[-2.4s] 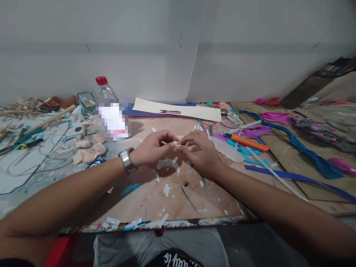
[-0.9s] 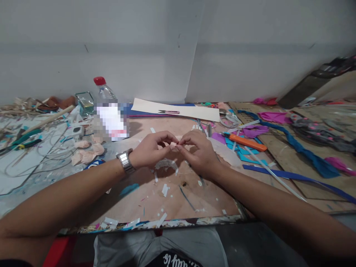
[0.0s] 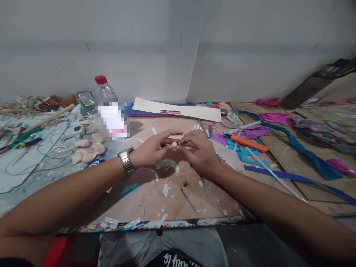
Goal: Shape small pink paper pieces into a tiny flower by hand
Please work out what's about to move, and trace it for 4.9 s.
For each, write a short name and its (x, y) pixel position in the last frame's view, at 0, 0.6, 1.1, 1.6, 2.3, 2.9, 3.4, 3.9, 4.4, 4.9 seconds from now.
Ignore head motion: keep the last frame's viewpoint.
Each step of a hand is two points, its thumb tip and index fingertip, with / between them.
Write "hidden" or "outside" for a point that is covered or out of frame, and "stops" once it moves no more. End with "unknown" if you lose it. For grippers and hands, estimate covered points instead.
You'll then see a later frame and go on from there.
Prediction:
left hand: (179, 145)/(184, 133) (181, 154)/(186, 129) (179, 147)/(179, 145) (180, 144)/(174, 146) (180, 145)/(177, 144) (179, 143)/(178, 144) (179, 142)/(178, 143) (179, 147)/(184, 145) (178, 143)/(179, 145) (178, 143)/(182, 144)

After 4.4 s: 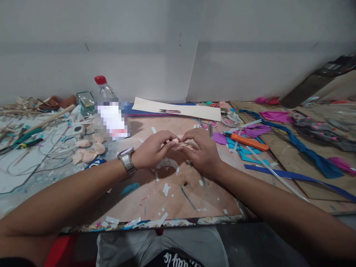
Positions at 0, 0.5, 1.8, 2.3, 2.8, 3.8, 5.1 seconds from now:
small pale pink paper piece: (176, 142) (176, 142) (178, 146) (180, 146) (177, 149) (180, 149) (178, 143)
left hand: (178, 142)/(179, 145) (178, 143)/(182, 144) (177, 152)/(185, 128) (178, 147)/(182, 137) (178, 144)/(180, 137) (181, 149)/(180, 146) (178, 141)/(180, 140)
right hand: (177, 147)/(181, 143) (178, 145)/(180, 144) (176, 149)/(177, 143) (178, 151)/(182, 143) (177, 157)/(180, 148) (177, 154)/(184, 146) (180, 145)/(182, 146)

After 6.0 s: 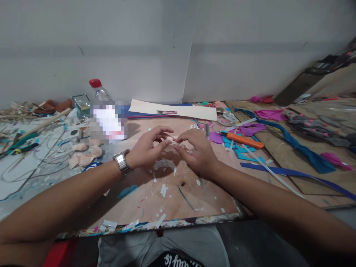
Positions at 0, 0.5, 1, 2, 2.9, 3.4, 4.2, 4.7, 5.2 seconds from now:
left hand: (172, 140)/(174, 132) (171, 140)/(174, 132) (172, 141)/(174, 134) (172, 142)/(175, 135) (174, 147)/(178, 135) (174, 145)/(177, 127) (172, 138)/(167, 143) stops

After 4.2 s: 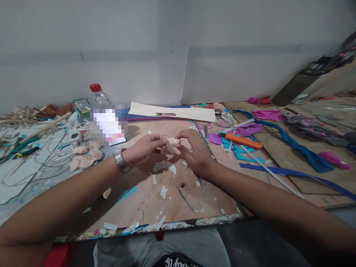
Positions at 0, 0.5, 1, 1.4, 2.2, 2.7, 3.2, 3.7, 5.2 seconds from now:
small pale pink paper piece: (173, 142) (173, 142) (172, 142) (173, 143) (170, 143) (171, 143) (168, 147) (170, 147) (170, 143)
left hand: (171, 140)/(166, 145) (171, 143)/(165, 146) (170, 140)/(165, 146) (170, 140)/(168, 143) (172, 142)/(171, 145) (172, 141)/(172, 144) (171, 138)/(169, 145) (172, 139)/(170, 146) (175, 144)/(176, 148)

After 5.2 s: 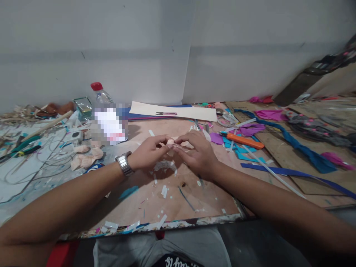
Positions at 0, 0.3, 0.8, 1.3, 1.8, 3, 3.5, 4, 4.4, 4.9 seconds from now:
left hand: (176, 144)/(177, 147) (175, 142)/(175, 147) (175, 142)/(177, 146) (175, 146)/(182, 142) (176, 147)/(186, 140) (174, 145)/(176, 134) (171, 141)/(173, 132) (171, 141)/(174, 133) (172, 143)/(176, 135) (172, 144)/(174, 139)

